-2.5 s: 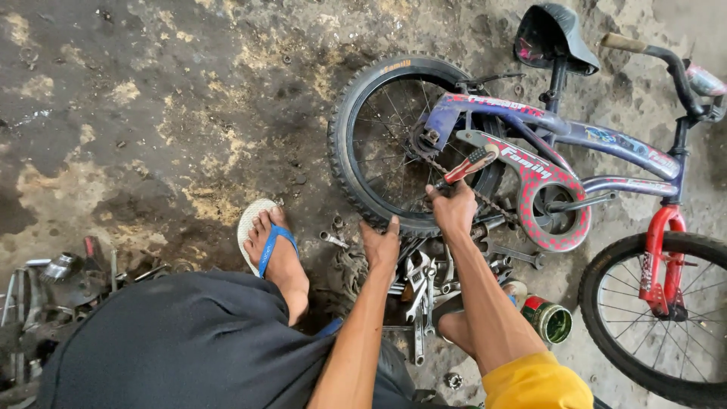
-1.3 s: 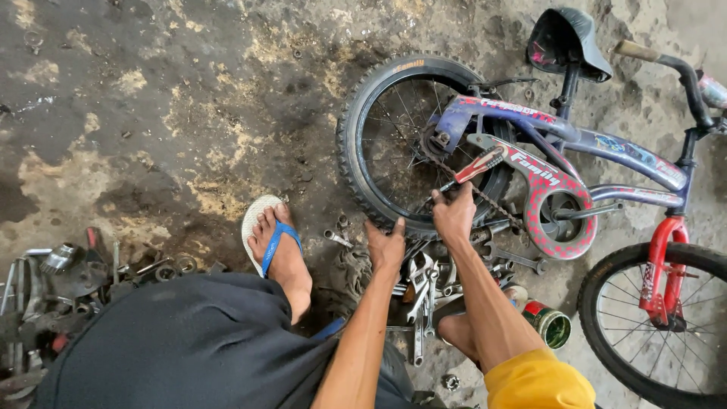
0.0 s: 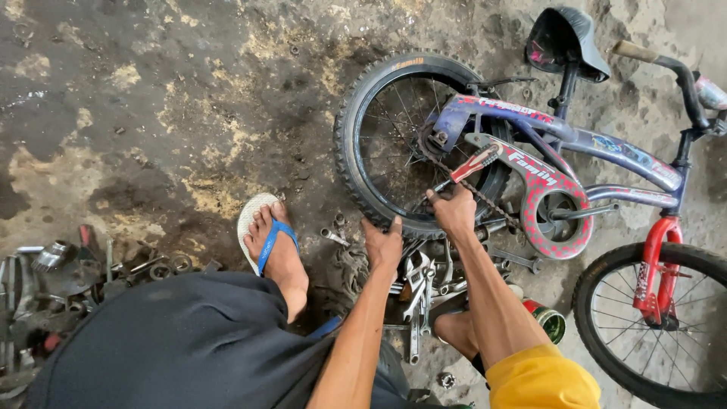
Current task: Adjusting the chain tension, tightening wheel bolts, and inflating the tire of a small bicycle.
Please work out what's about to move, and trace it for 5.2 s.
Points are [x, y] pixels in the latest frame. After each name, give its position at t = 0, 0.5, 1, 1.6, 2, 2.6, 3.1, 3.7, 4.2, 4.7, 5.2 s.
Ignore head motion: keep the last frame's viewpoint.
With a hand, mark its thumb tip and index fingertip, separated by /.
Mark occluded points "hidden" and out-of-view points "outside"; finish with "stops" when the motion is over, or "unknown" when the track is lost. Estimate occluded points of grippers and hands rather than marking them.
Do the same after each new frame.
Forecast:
red and clear handled screwdriver: [468, 168] [466, 169] [465, 168] [467, 168] [465, 167] [461, 170] [478, 179] [426, 269] stops
left hand: [392, 222]/[371, 220] [392, 222]/[369, 221] [390, 222]/[368, 222] [393, 221]/[369, 220] [388, 213]/[365, 220] [365, 194]/[345, 201] [370, 195]/[354, 201] [346, 155]/[336, 166] [341, 152]/[333, 164] [342, 160]/[337, 174] [344, 171]/[327, 182]
right hand: [425, 195]/[438, 194] [425, 196]/[438, 194] [427, 196]/[439, 194] [428, 193]/[437, 192] [422, 197]/[433, 197] [415, 196]/[427, 196] [431, 201]/[443, 195] [432, 242]/[440, 230] [409, 184]/[425, 192] [411, 176]/[420, 186] [439, 210]/[439, 201]

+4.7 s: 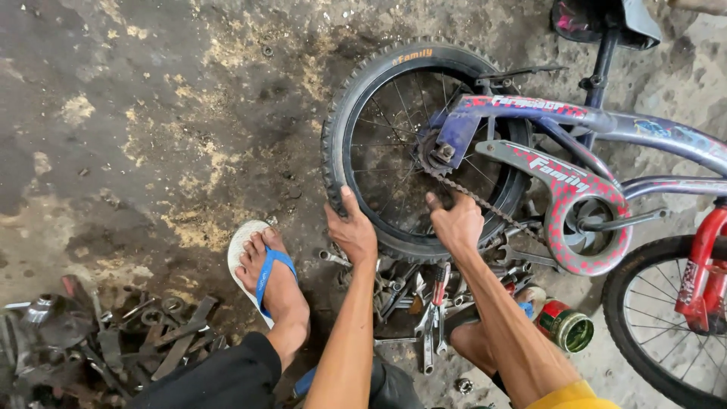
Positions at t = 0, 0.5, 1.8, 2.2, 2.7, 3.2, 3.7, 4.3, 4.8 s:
dirty grey rag: [385, 290] [385, 290] hidden hidden [377, 303] [424, 307] [440, 315] stops
thin hooked metal tool: hidden hidden hidden hidden hidden hidden hidden [482, 312] [474, 299]
left hand: [346, 190]/[344, 200] [349, 202]/[334, 206] [227, 359]/[225, 351] [162, 323]/[164, 309] [116, 368]/[99, 351] outside/[427, 386] outside/[493, 405] [477, 329]/[462, 290] [463, 282]/[461, 276]
right hand: [428, 198]/[439, 205] [460, 248]/[461, 237] [368, 264]/[367, 254] [401, 283]/[400, 275] [400, 311]/[394, 291] [400, 328]/[390, 313] [346, 310]/[350, 314] [502, 312]/[496, 307] [491, 324]/[481, 308]

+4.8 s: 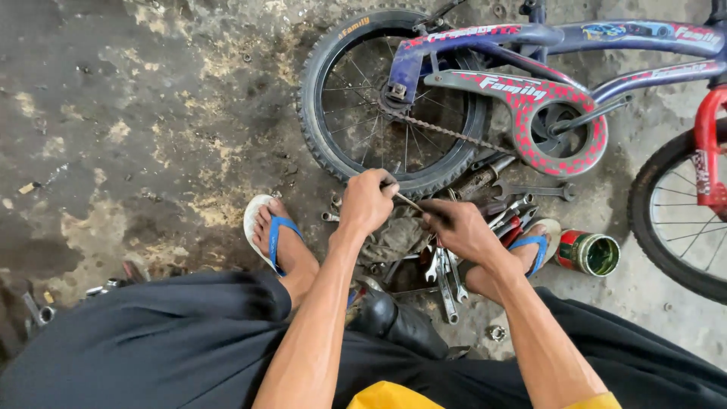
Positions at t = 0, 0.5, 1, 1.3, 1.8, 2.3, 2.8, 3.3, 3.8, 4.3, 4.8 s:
thin hooked metal tool: [409, 202] [417, 167] [418, 167] [417, 166] [416, 166] [414, 165] [410, 165] [408, 159] [408, 156] [409, 160] [394, 181]
left hand: [392, 188]/[394, 188] [362, 172]/[339, 183] [364, 181]/[337, 190] [365, 181]/[339, 190] [363, 183]/[343, 189] [360, 180]/[344, 189] [320, 148]/[316, 163] [308, 108]/[310, 132] [295, 106]/[301, 129] [301, 116]/[300, 136] [308, 127]/[305, 143]
right hand: [430, 220]/[419, 209] [429, 192]/[418, 177] [427, 187]/[418, 175] [426, 189]/[415, 173] [426, 184]/[417, 174] [424, 181]/[419, 179] [422, 182]/[415, 182] [419, 178]/[412, 177] [419, 178]/[411, 172] [413, 181]/[412, 182] [409, 203]/[404, 197]

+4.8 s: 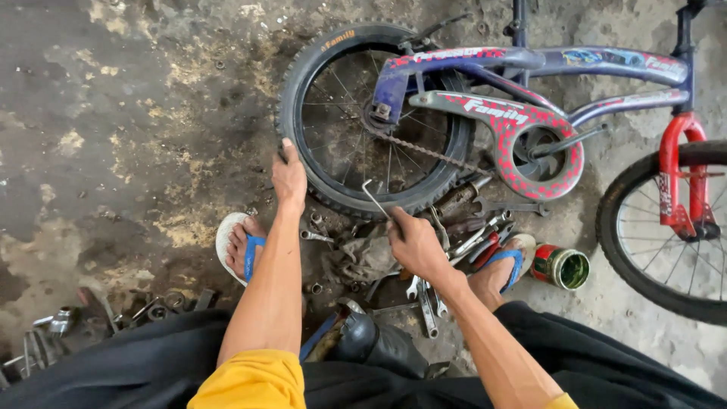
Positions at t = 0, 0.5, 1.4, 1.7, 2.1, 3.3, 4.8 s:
dirty grey rag: [366, 256] [366, 256] [420, 325] [405, 312] stops
thin hooked metal tool: [377, 202] [403, 275] hidden hidden hidden hidden hidden
dark maroon handled screwdriver: [452, 204] [452, 204] [474, 243] [517, 243] [476, 225] [428, 128] [432, 139]
left hand: [285, 140]/[283, 154] [331, 224]/[326, 227] [406, 330]/[403, 323] [408, 290]/[411, 282] [412, 236]/[418, 235] [370, 224]/[368, 214] [371, 217]/[372, 196]
right hand: [392, 227]/[387, 218] [430, 280]/[422, 271] [471, 238]/[484, 253] [514, 244]/[522, 255] [469, 232]/[472, 226] [399, 156]/[415, 143] [400, 165]/[411, 155]

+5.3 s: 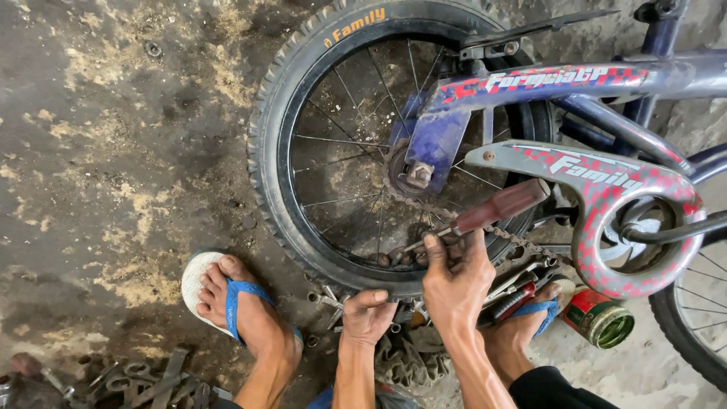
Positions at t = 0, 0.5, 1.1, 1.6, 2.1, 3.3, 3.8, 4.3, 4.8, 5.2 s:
bicycle rear wheel: [398, 145] [398, 145] [398, 145] [398, 145] [398, 145] [398, 145] [398, 145] [401, 167] [414, 167] [410, 151]
dark maroon handled screwdriver: [485, 214] [483, 211] [486, 210] [485, 209] [476, 207] [466, 212] [464, 223] [491, 260] hidden hidden
left hand: [383, 297]/[389, 262] [382, 297]/[388, 262] [383, 296]/[388, 261] [382, 294]/[387, 260] [377, 287]/[386, 274] [262, 165]/[289, 194] [265, 157]/[290, 184] [368, 295]/[346, 275] [374, 274]/[348, 254] [398, 287]/[358, 262]
right hand: [428, 240]/[448, 225] [428, 238]/[448, 222] [429, 238]/[446, 226] [428, 237]/[447, 223] [423, 239]/[442, 221] [410, 238]/[423, 242] [408, 243]/[416, 247] [430, 282]/[437, 273] [501, 311]/[482, 292] [491, 266]/[471, 256]

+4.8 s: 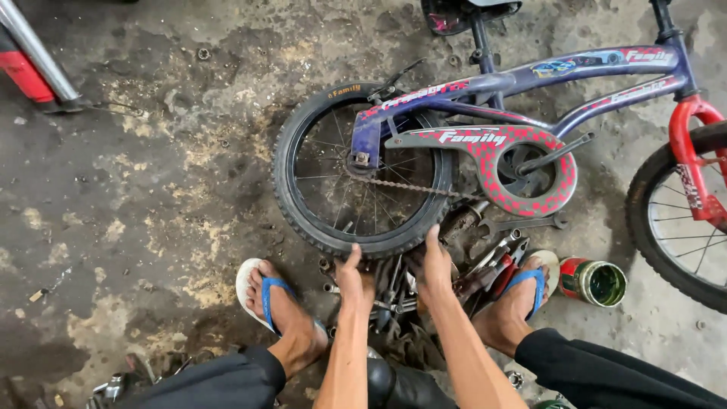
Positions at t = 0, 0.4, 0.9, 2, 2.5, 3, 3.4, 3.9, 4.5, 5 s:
left hand: [353, 241]/[338, 243] [365, 235]/[341, 236] [353, 231]/[343, 245] [356, 233]/[346, 241] [344, 226]/[332, 243] [367, 239]/[354, 242] [354, 227]/[342, 240] [342, 227]/[332, 237] [342, 227]/[329, 238] [363, 233]/[327, 242]
right hand: [433, 227]/[434, 238] [424, 208]/[419, 217] [395, 208]/[418, 221] [414, 212]/[426, 217] [412, 235]/[414, 240] [429, 208]/[429, 216] [404, 219]/[419, 229] [431, 216]/[436, 222] [405, 220]/[420, 227] [426, 212]/[426, 215]

